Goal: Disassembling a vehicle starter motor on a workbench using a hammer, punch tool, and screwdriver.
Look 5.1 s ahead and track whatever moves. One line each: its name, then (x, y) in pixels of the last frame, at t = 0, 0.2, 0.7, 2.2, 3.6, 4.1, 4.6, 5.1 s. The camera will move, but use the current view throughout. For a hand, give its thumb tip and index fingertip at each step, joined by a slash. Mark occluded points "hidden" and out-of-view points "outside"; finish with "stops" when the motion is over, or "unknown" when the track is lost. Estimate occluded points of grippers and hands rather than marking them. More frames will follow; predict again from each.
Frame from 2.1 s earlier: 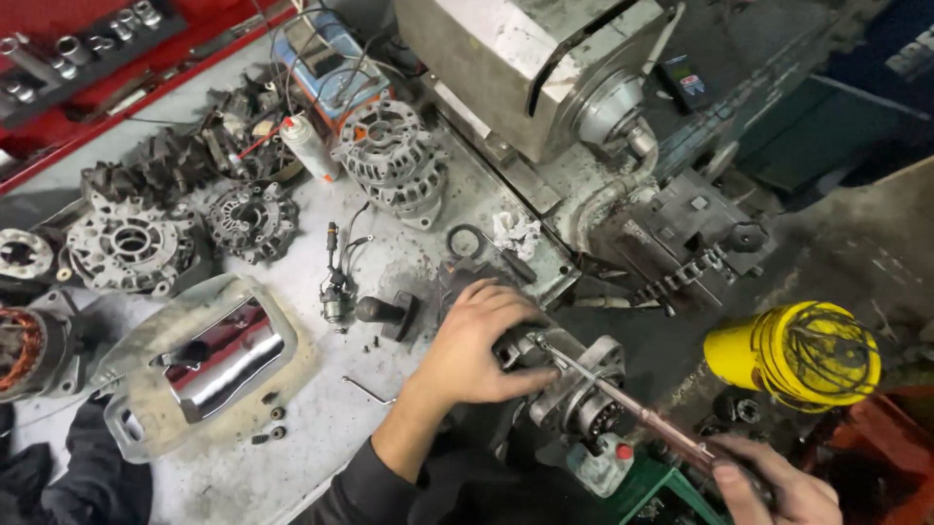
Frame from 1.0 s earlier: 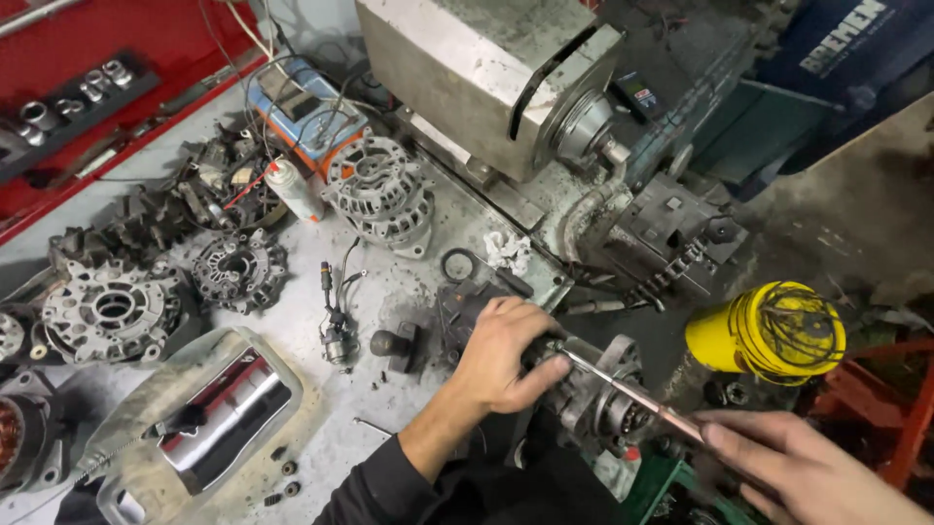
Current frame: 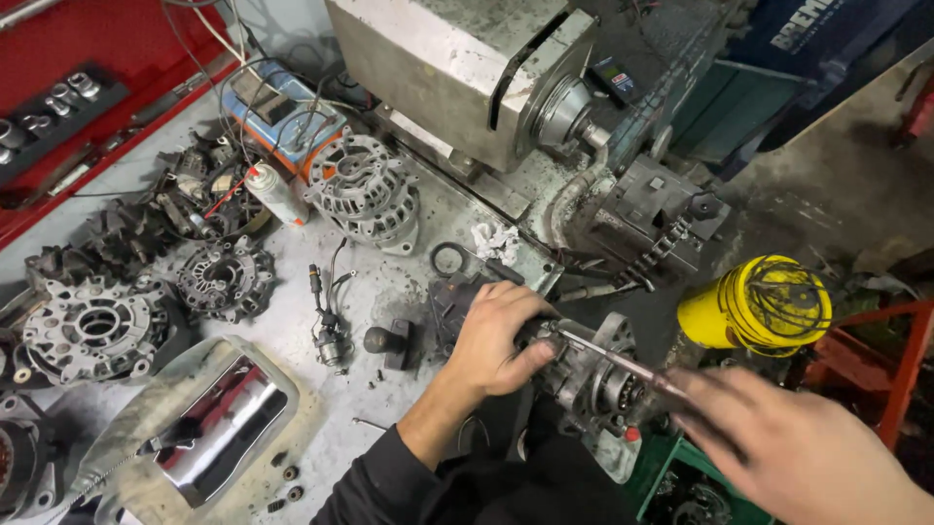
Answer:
long red-handled screwdriver: (652, 381) (679, 380) (642, 368) (658, 363) (612, 318) (635, 340) (642, 356) (646, 356)
grey metal starter motor: (563, 362) (571, 363) (562, 356) (561, 345) (535, 316) (542, 328) (550, 339) (551, 339)
left hand: (557, 356)/(548, 317) (559, 385)/(558, 309) (532, 363)/(534, 312) (532, 354)/(535, 305) (505, 323)/(510, 281) (511, 335)/(516, 291) (521, 347)/(527, 298) (523, 351)/(527, 303)
right hand: (706, 440)/(686, 381) (721, 394)/(704, 376) (682, 427)/(671, 377) (676, 388)/(668, 350) (641, 333)/(645, 339) (664, 370)/(662, 332) (692, 412)/(661, 367) (687, 409)/(669, 369)

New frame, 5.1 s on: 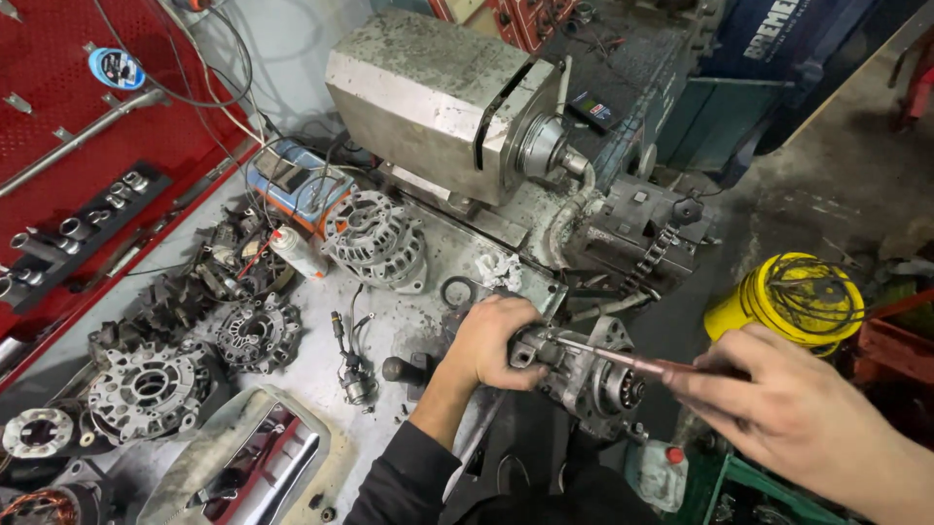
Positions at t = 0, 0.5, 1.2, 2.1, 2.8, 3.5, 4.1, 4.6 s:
long red-handled screwdriver: (651, 367) (652, 366) (663, 361) (667, 357) (668, 359) (670, 355) (666, 361) (662, 365)
right hand: (698, 416)/(675, 378) (702, 417)/(690, 380) (711, 396)/(720, 356) (709, 388)/(726, 347) (716, 383)/(727, 345) (702, 384)/(720, 341) (707, 393)/(711, 365) (698, 396)/(713, 361)

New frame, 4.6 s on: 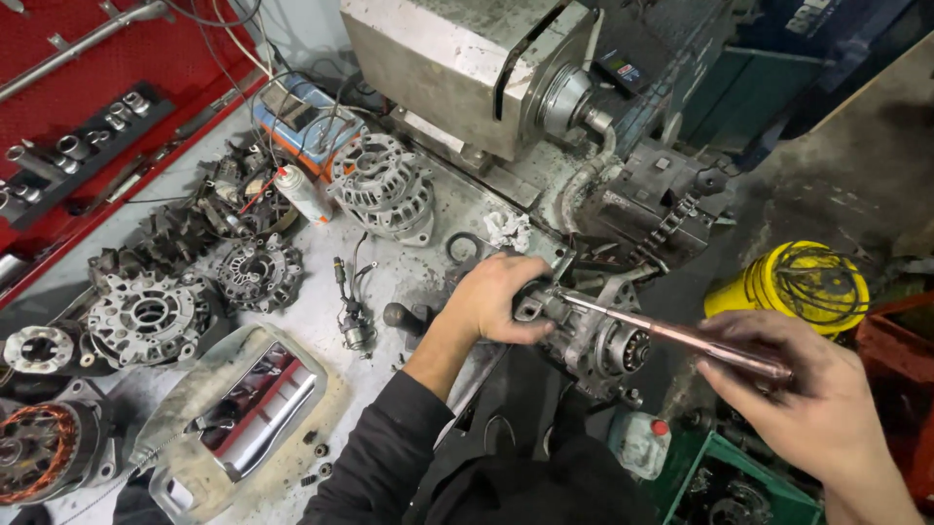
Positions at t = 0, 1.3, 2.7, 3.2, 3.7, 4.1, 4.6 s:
long red-handled screwdriver: (674, 334) (681, 316) (667, 307) (661, 309) (658, 305) (706, 316) (522, 260)
grey metal starter motor: (565, 319) (562, 323) (551, 320) (550, 320) (553, 322) (558, 324) (542, 317)
left hand: (544, 329)/(546, 279) (540, 348)/(538, 284) (527, 329)/(472, 264) (516, 310)/(446, 270) (542, 343)/(479, 271) stops
right hand: (709, 367)/(729, 333) (662, 354)/(682, 328) (635, 342)/(653, 319) (633, 345)/(649, 319) (636, 346)/(653, 322) (696, 360)/(717, 341) (551, 302)/(578, 295)

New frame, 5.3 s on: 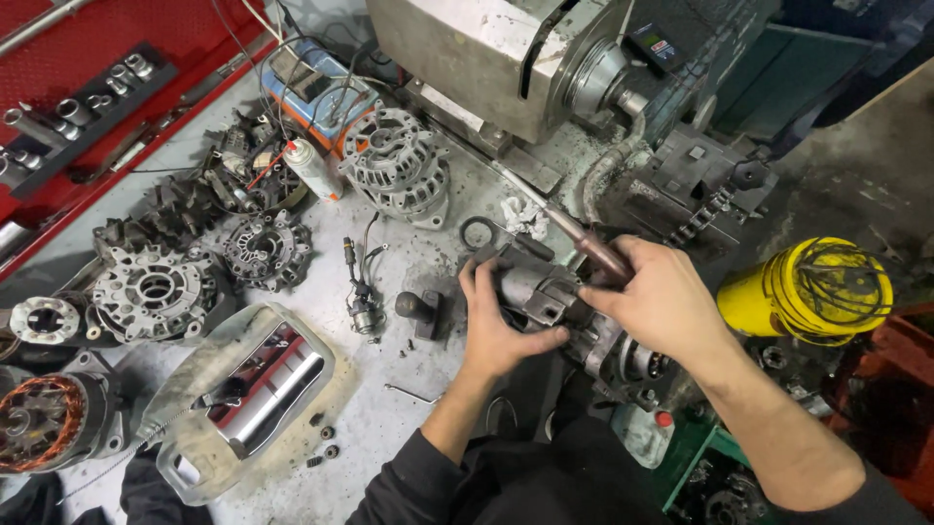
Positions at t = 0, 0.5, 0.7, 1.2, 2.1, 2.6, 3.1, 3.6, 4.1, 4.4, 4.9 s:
long red-handled screwdriver: (566, 223) (546, 248) (549, 240) (658, 306) (701, 344) (727, 337) (712, 339) (705, 339) (665, 322) (652, 324) (604, 272)
right hand: (589, 294)/(618, 278) (576, 290)/(605, 281) (576, 292)/(603, 279) (680, 339)/(693, 312) (736, 378)/(753, 343) (766, 359)/(793, 332) (758, 367)/(774, 329) (736, 377)/(733, 334) (693, 351)/(705, 324) (693, 342)/(680, 307) (582, 282)/(611, 283)

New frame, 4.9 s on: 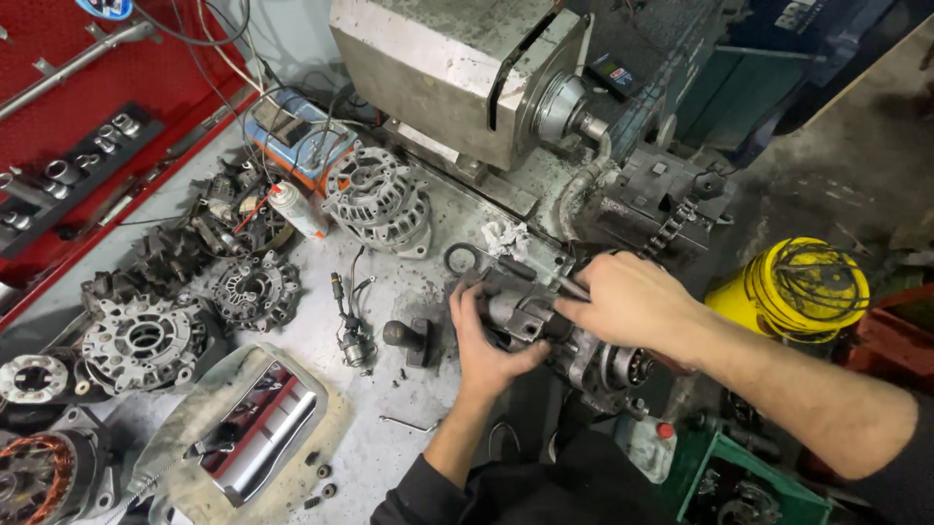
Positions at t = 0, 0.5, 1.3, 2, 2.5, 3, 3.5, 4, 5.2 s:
long red-handled screwdriver: (581, 293) (588, 286) (566, 280) (592, 286) (574, 282) (580, 278) (582, 278) (578, 285) (584, 274)
right hand: (560, 305)/(589, 304) (563, 306)/(580, 300) (562, 311)/(572, 291) (567, 311)/(581, 285) (560, 306)/(575, 289) (564, 309)/(579, 288) (558, 302)/(570, 293) (567, 315)/(567, 278) (559, 310)/(574, 284)

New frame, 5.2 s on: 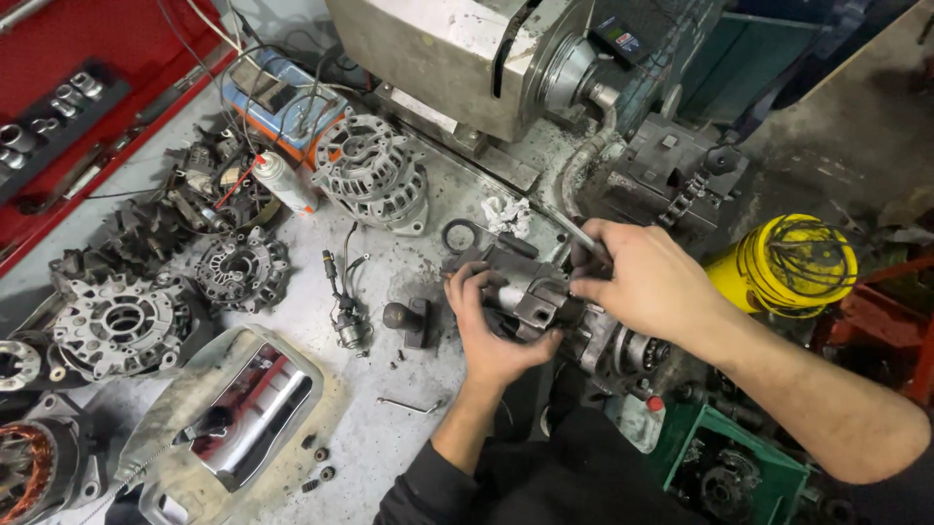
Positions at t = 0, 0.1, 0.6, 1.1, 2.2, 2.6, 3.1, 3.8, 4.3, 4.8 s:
long red-handled screwdriver: (595, 249) (589, 259) (581, 265) (592, 281) (697, 399) (695, 389) (695, 373) (695, 376) (676, 386) (700, 344)
right hand: (570, 287)/(585, 259) (567, 286)/(585, 263) (569, 289)/(580, 252) (576, 302)/(582, 272) (738, 434)/(729, 401) (726, 418)/(721, 387) (731, 400)/(743, 350) (715, 419)/(742, 369) (671, 434)/(686, 361) (658, 357)/(697, 328)

